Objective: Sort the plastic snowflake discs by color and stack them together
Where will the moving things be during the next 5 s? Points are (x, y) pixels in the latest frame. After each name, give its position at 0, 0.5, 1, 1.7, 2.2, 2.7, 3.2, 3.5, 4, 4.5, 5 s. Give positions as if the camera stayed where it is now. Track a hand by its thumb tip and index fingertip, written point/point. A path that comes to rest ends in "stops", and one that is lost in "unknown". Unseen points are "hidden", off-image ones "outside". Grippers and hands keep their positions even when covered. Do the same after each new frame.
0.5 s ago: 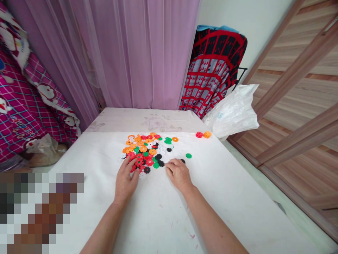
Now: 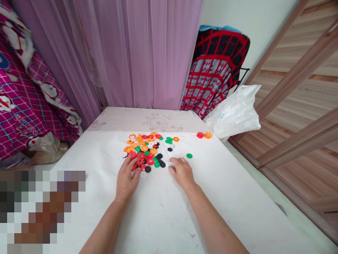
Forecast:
white snowflake disc: hidden (169, 166) (162, 170) (168, 166) (172, 169) stops
white snowflake disc: hidden hidden hidden hidden hidden (177, 155) (177, 154) (174, 161) (171, 168) hidden hidden
left hand: (138, 167)/(138, 159) (138, 167)/(137, 159) (126, 165)/(128, 156) (129, 164)/(130, 156) stops
right hand: (172, 166)/(169, 161) (169, 167)/(166, 163) (159, 171)/(157, 169) (166, 170)/(164, 163) (173, 173)/(171, 164) (175, 172)/(173, 165) (180, 155)/(178, 152) (175, 163)/(172, 157) (171, 172)/(166, 166) (172, 165)/(169, 162) (171, 152)/(172, 151)

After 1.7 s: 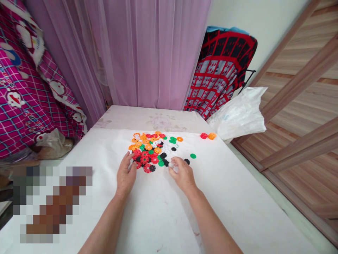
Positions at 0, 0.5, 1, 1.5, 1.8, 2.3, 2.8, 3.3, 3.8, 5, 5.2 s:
white snowflake disc: hidden hidden (180, 154) (181, 153) (178, 160) (174, 167) hidden hidden hidden hidden hidden
white snowflake disc: hidden hidden hidden hidden hidden hidden hidden (174, 154) (176, 166) hidden hidden
right hand: (170, 169)/(168, 161) (177, 171)/(175, 163) (179, 171)/(176, 164) (184, 155)/(181, 151) (179, 162)/(176, 156) (175, 171)/(170, 165) (176, 164)/(173, 161) (174, 152)/(175, 151) (177, 168)/(175, 163) (176, 147)/(177, 146) (176, 147)/(176, 147)

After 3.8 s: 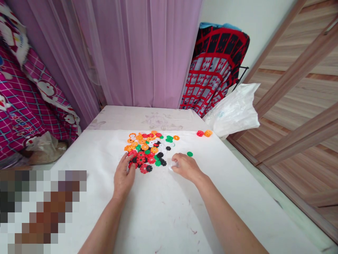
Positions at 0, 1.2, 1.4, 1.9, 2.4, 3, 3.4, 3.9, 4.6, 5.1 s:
white snowflake disc: (173, 145) (173, 145) (172, 145) (173, 163) (171, 166) hidden hidden hidden hidden hidden
white snowflake disc: hidden hidden hidden hidden hidden hidden (165, 151) (173, 160) (171, 166) hidden
right hand: (174, 167)/(172, 162) (173, 146)/(173, 145) (173, 146)/(173, 146) (175, 167)/(173, 164) (173, 169)/(172, 166) (171, 169)/(169, 165) (166, 154)/(164, 151) (174, 163)/(172, 158) (172, 164)/(170, 161) (167, 157)/(165, 153)

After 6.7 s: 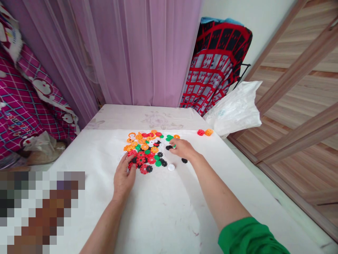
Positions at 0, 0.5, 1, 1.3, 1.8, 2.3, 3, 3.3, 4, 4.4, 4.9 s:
black snowflake disc: (184, 160) (184, 159) (179, 156) (176, 154) stops
black snowflake disc: (160, 155) (160, 155) (160, 155) (160, 155) (159, 154) (179, 149) hidden hidden hidden hidden hidden
black snowflake disc: (168, 147) (168, 147) (168, 147) (168, 147) (168, 147) (168, 147) (168, 147) (169, 147) (177, 153) (174, 154) hidden
right hand: (171, 151)/(169, 147) (187, 161)/(183, 156) (180, 159)/(176, 156) (177, 157)/(174, 153) (160, 156)/(158, 153) (180, 152)/(177, 148) (173, 149)/(170, 147) (170, 148)/(168, 145) (178, 154)/(176, 152) (173, 157)/(170, 157) (166, 160)/(164, 155)

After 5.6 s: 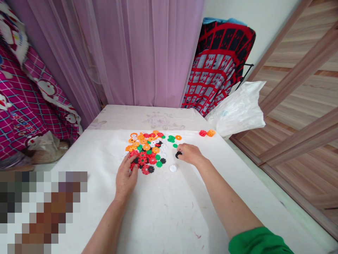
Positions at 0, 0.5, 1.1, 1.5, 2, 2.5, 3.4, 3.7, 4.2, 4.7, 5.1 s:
black snowflake disc: (163, 161) (163, 161) (165, 158) (180, 152) hidden hidden hidden hidden hidden hidden hidden
green snowflake disc: (175, 145) (175, 145) (175, 145) (175, 145) (175, 145) (180, 144) (190, 152) (185, 149) hidden hidden hidden
left hand: (135, 165)/(136, 156) (135, 164)/(136, 156) (135, 164)/(136, 156) (135, 164)/(136, 156) (135, 164)/(135, 156) (135, 164)/(135, 156) (135, 164)/(135, 156) (135, 164)/(135, 156) (139, 166)/(141, 159) (135, 179)/(137, 169) (134, 179)/(137, 170)
right hand: (180, 155)/(177, 152) (167, 161)/(165, 157) (166, 161)/(164, 153) (181, 154)/(179, 146) (182, 147)/(179, 146) (181, 146)/(179, 142) (190, 155)/(186, 152) (185, 153)/(182, 150) (189, 161)/(186, 158) (171, 170)/(169, 161) (172, 169)/(168, 162)

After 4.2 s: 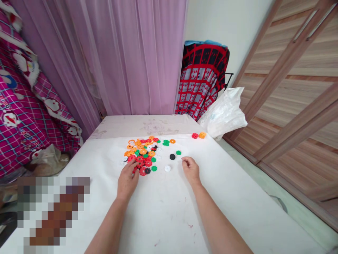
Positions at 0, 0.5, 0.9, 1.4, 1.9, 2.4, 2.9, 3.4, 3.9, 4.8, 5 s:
black snowflake disc: (147, 171) (147, 171) (147, 171) (147, 171) (150, 178) (150, 179) (150, 178) (169, 160) (173, 157) stops
left hand: (137, 169)/(139, 163) (134, 181)/(136, 172) (133, 181)/(135, 173) (141, 180)/(142, 170) (149, 181)/(149, 176) (133, 176)/(136, 169) (133, 174)/(134, 166) (133, 172)/(134, 165) stops
right hand: (184, 162)/(181, 160) (167, 172)/(165, 163) (168, 171)/(164, 164) (171, 168)/(168, 164) (173, 170)/(168, 169) (150, 184)/(152, 177) (151, 181)/(152, 177) (168, 163)/(168, 161) (174, 158)/(175, 155) (175, 160)/(170, 159) (173, 159)/(169, 155)

